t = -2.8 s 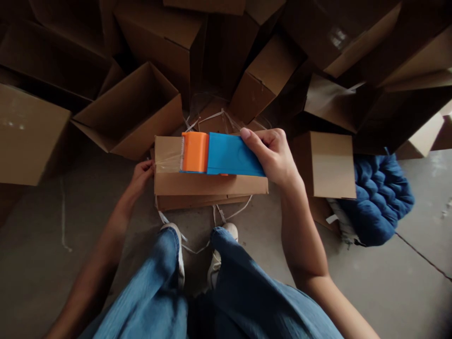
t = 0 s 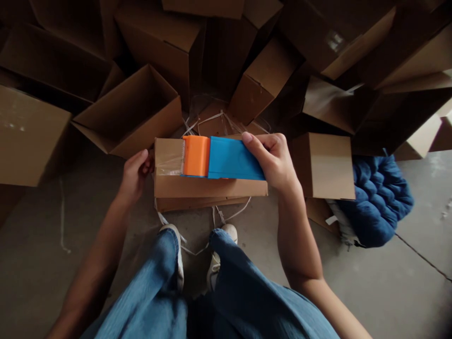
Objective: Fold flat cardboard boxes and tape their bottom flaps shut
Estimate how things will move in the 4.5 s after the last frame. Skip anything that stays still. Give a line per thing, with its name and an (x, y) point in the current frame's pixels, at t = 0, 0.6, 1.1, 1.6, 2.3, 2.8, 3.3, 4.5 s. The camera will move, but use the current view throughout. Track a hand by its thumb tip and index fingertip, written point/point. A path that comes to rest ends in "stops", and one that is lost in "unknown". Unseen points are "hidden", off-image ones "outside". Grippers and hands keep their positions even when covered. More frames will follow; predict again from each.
blue and orange tape dispenser: (222, 157) (220, 156) (218, 156) (220, 156) (218, 157) (216, 156) (221, 158) (303, 166)
right hand: (239, 131)/(270, 154) (238, 129)/(267, 153) (235, 129)/(266, 153) (237, 130)/(268, 154) (235, 130)/(267, 154) (231, 129)/(265, 153) (229, 131)/(254, 160) (314, 147)/(350, 165)

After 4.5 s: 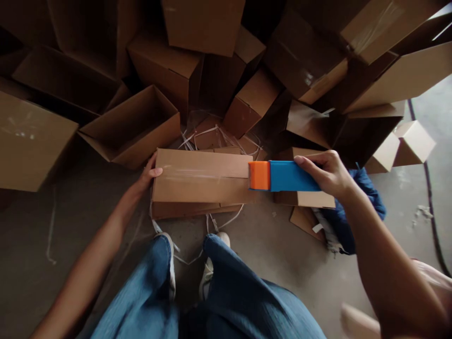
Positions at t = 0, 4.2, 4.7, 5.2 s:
blue and orange tape dispenser: (282, 176) (276, 168) (276, 176) (319, 166)
right hand: (289, 161)/(318, 176) (260, 136)/(268, 137) (285, 161)/(283, 175) (317, 176)/(322, 174)

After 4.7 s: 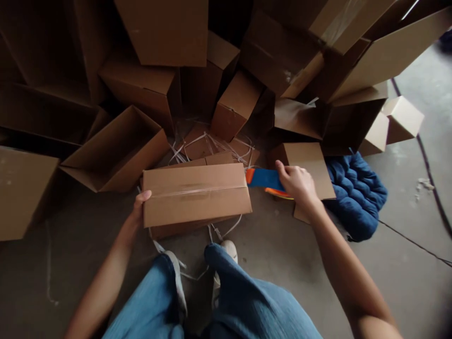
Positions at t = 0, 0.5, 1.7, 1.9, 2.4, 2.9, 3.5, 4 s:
blue and orange tape dispenser: (270, 181) (312, 161) (314, 167) stops
right hand: (277, 163)/(278, 176) (313, 172)/(318, 168) (207, 176)/(229, 136) (185, 186)/(193, 146) (178, 185)/(190, 152) (177, 183)/(188, 162) (175, 187)/(188, 166) (184, 189)/(185, 164)

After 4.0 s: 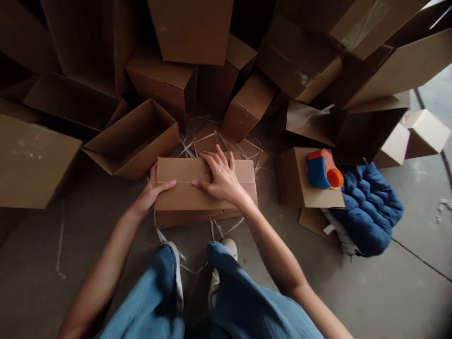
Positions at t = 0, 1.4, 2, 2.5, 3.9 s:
long brown cardboard box: (206, 184) (205, 183) (203, 184) (201, 193) hidden
left hand: (176, 180)/(167, 162) (176, 180)/(168, 163) (165, 172)/(172, 172) (153, 178)/(161, 171) (164, 183)/(175, 185)
right hand: (193, 179)/(196, 155) (240, 178)/(239, 170) (239, 193)/(232, 188) (255, 189)/(246, 180) outside

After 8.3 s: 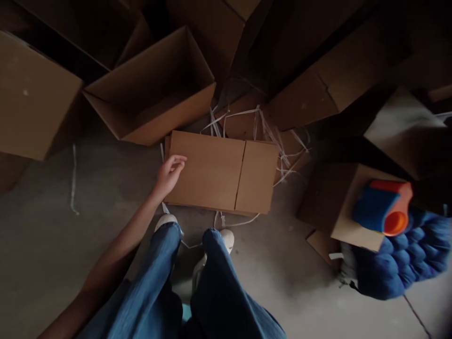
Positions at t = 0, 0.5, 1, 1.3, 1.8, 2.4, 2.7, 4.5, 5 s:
long brown cardboard box: (221, 173) (218, 175) (213, 184) (212, 208) (217, 231) (224, 220) (231, 213) (216, 199) (213, 188)
left hand: (183, 162)/(185, 159) (180, 188)/(170, 175) (157, 189)/(160, 184) (128, 209)/(137, 195) (151, 212)/(128, 206) (157, 196)/(126, 188) (154, 187)/(134, 162) (137, 164)/(158, 156) (185, 175)/(158, 144)

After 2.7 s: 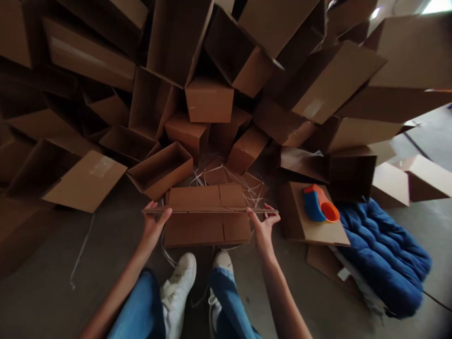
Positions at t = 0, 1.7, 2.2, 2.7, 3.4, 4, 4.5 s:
long brown cardboard box: (210, 211) (202, 207) (201, 207) (201, 208) (202, 204) stops
left hand: (168, 206)/(153, 201) (160, 194)/(167, 195) (183, 201)/(167, 189) (180, 204)/(167, 189) (167, 228)/(165, 229) (168, 218)/(162, 227) (168, 215)/(163, 222)
right hand: (249, 205)/(266, 205) (229, 210)/(237, 187) (219, 213)/(232, 185) unknown

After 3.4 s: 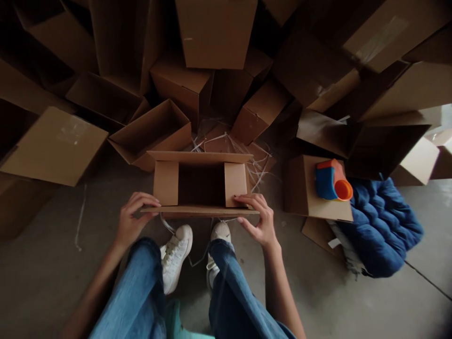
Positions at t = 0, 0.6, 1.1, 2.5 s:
left hand: (160, 209)/(159, 209) (161, 197)/(155, 206) (161, 195)/(155, 201) (167, 185)/(160, 172)
right hand: (238, 217)/(234, 201) (236, 199)/(238, 175) (236, 197)/(239, 173) (187, 202)/(183, 159)

